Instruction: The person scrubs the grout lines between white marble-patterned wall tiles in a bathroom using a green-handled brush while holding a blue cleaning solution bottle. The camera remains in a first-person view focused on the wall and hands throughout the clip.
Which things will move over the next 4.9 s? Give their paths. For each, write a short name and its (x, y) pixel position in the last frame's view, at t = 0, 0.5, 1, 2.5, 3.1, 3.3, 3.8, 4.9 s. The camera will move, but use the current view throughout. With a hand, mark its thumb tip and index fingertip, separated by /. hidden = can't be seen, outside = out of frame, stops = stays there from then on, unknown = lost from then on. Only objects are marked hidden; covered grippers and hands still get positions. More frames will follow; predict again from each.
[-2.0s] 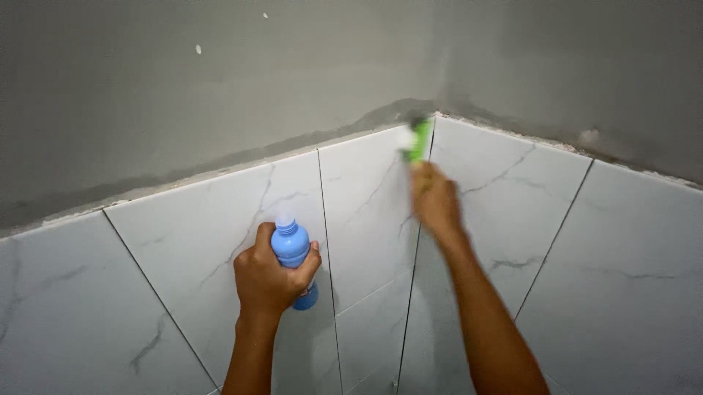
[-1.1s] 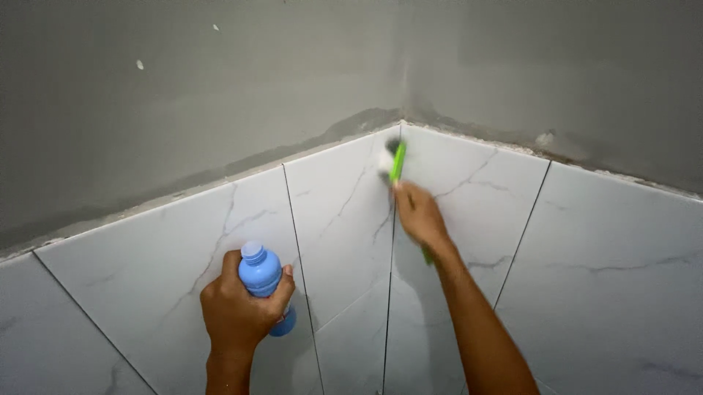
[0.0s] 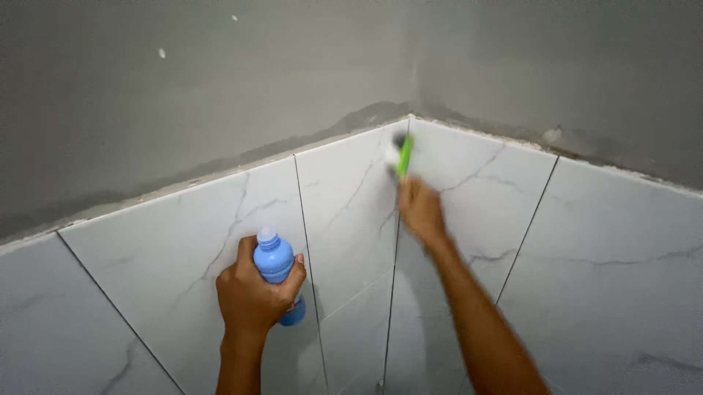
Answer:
blue cleaning solution bottle: (277, 269) (277, 270) (280, 270) (285, 276) (285, 275) (284, 275) (312, 263) (266, 345)
green-handled scrub brush: (402, 172) (334, 205) (325, 240) (338, 281) (338, 348) (331, 270) (336, 291) (342, 352)
left hand: (301, 259)/(267, 248) (296, 260)/(266, 248) (302, 262)/(271, 250) (307, 264)/(274, 260) (305, 267)/(276, 259) (305, 265)/(275, 253) (327, 261)/(295, 251) (288, 332)/(262, 329)
right hand: (405, 186)/(403, 202) (344, 222)/(351, 224) (330, 250)/(340, 258) (344, 292)/(349, 296) (334, 354)/(346, 358) (328, 286)/(341, 285) (335, 303)/(332, 283) (358, 392)/(358, 370)

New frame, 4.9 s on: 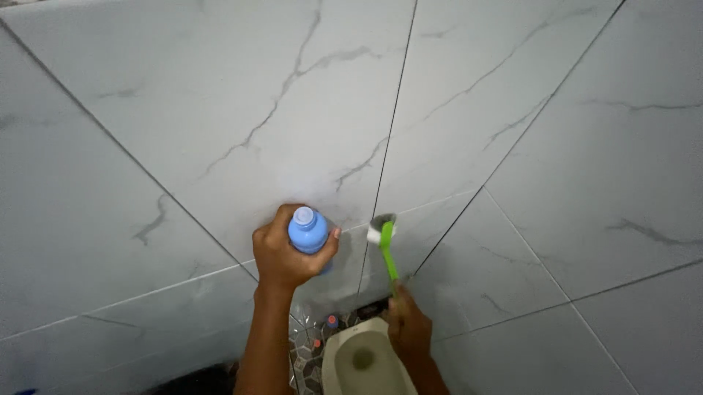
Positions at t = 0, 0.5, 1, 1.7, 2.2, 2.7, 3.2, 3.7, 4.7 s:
blue cleaning solution bottle: (310, 238) (311, 236) (309, 245) (361, 200) (356, 98) (418, 115) (263, 215) (265, 219) (270, 215)
green-handled scrub brush: (389, 258) (398, 231) (437, 171) (413, 220) (415, 235) (425, 174) (398, 233) (394, 248) (437, 133)
left hand: (338, 231)/(309, 220) (339, 233)/(310, 221) (340, 242)/(311, 224) (384, 217)/(354, 165) (427, 115)/(419, 99) (441, 145)/(400, 85) (284, 211)/(247, 174) (306, 216)/(264, 185) (314, 216)/(266, 180)
right hand: (393, 300)/(399, 281) (401, 280)/(410, 256) (428, 230)/(448, 206) (409, 275)/(425, 243) (407, 286)/(419, 252) (420, 241)/(435, 200) (395, 285)/(410, 248) (399, 288)/(412, 258) (438, 196)/(454, 156)

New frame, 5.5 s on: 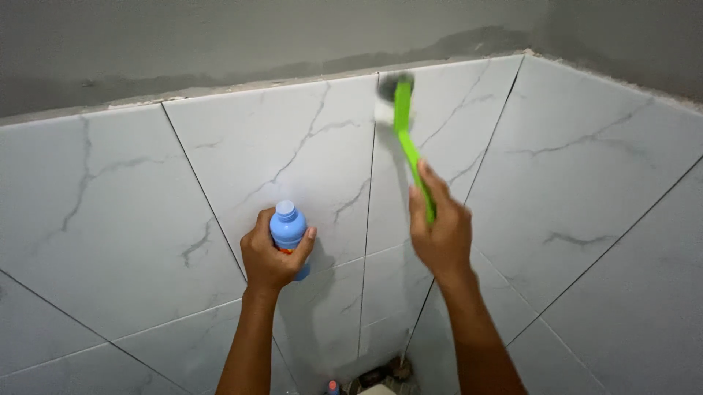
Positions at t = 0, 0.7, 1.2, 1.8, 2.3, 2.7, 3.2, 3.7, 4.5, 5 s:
green-handled scrub brush: (409, 147) (407, 148) (389, 251) (382, 290) (393, 193) (391, 216) (387, 280) (407, 138) (398, 170) (401, 161)
right hand: (412, 188)/(420, 160) (410, 198)/(415, 168) (393, 283)/(400, 260) (388, 318)/(392, 293) (398, 237)/(403, 208) (395, 252)/(399, 225) (398, 312)/(398, 285) (413, 190)/(414, 153) (402, 214)/(406, 184) (405, 205)/(410, 175)

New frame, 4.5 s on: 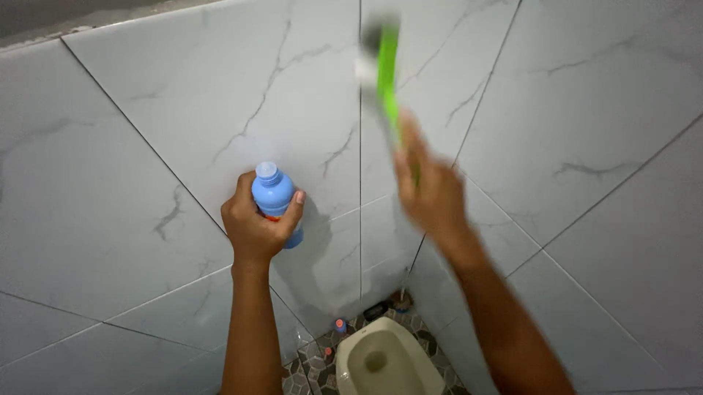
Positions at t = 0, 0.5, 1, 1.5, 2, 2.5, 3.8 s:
green-handled scrub brush: (391, 110) (395, 98) (383, 230) (387, 166) (398, 65) (379, 222) (388, 231)
right hand: (399, 162)/(402, 126) (402, 152)/(406, 115) (392, 257)/(393, 235) (393, 201)/(397, 172) (407, 119)/(410, 81) (386, 250)/(387, 227) (396, 254)/(398, 234)

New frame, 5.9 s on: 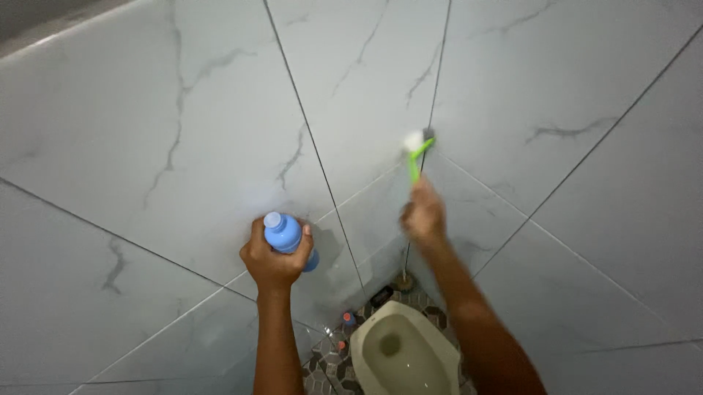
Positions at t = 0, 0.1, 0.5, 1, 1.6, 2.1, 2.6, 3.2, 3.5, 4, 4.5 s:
green-handled scrub brush: (414, 167) (409, 171) (346, 232) (344, 238) (431, 111) (423, 173) (340, 228) (328, 238) (414, 154) (396, 163) (325, 221)
right hand: (404, 200)/(407, 189) (409, 195)/(408, 185) (357, 257)/(352, 247) (356, 257)/(356, 239) (434, 142)/(443, 117) (429, 194)/(431, 175) (356, 249)/(354, 227) (339, 261)/(336, 238) (411, 180)/(412, 169) (399, 200)/(399, 187) (345, 244)/(338, 218)

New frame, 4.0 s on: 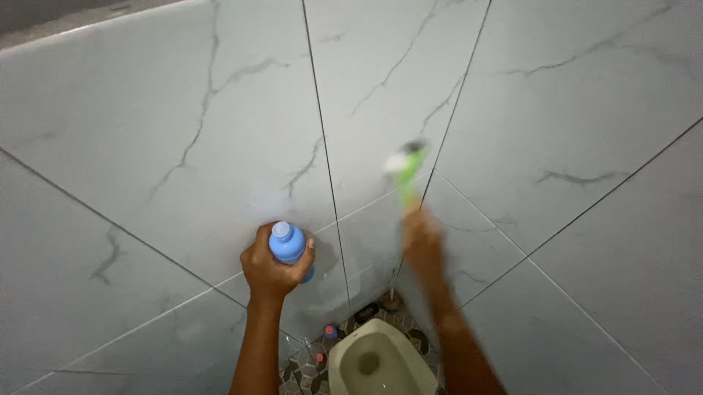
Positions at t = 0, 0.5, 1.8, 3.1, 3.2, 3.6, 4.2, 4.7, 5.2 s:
green-handled scrub brush: (406, 188) (329, 235) (349, 219) (339, 220) (335, 222) (424, 172) (439, 173) (412, 184) (343, 226)
right hand: (404, 224)/(406, 211) (345, 262)/(342, 234) (365, 245)/(361, 222) (363, 244)/(358, 220) (355, 246)/(347, 221) (424, 200)/(426, 188) (446, 195)/(443, 182) (408, 213)/(412, 221) (357, 242)/(368, 241)

